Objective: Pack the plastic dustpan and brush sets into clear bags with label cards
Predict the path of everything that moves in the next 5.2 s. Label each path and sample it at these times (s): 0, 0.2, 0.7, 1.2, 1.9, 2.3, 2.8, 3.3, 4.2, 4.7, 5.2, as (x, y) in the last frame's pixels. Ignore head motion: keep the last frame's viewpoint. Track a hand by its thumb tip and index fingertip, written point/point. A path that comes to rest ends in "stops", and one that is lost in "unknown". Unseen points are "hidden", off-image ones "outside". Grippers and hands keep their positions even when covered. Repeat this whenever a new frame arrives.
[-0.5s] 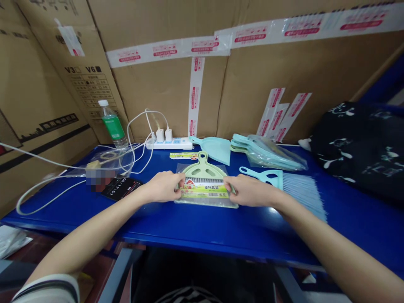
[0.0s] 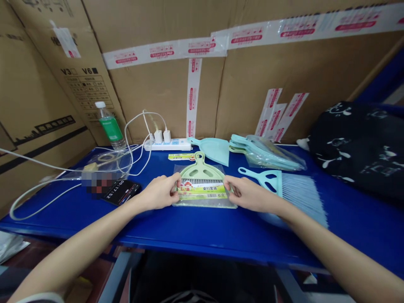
left hand: (173, 195)/(178, 191) (173, 195)/(177, 191) (172, 193)/(176, 191) (182, 201)/(197, 198) (168, 192)/(178, 200) (176, 190)/(173, 194) (175, 191)/(176, 188) (174, 187)/(177, 185) (176, 183)/(177, 180) (176, 186)/(177, 182) (174, 181)/(169, 186)
right hand: (232, 196)/(230, 194) (232, 196)/(230, 194) (227, 191)/(225, 194) (215, 201)/(201, 202) (227, 198)/(238, 206) (223, 191)/(230, 196) (228, 189)/(225, 185) (228, 186)/(222, 181) (225, 178)/(216, 176) (228, 177)/(220, 170) (227, 178)/(225, 177)

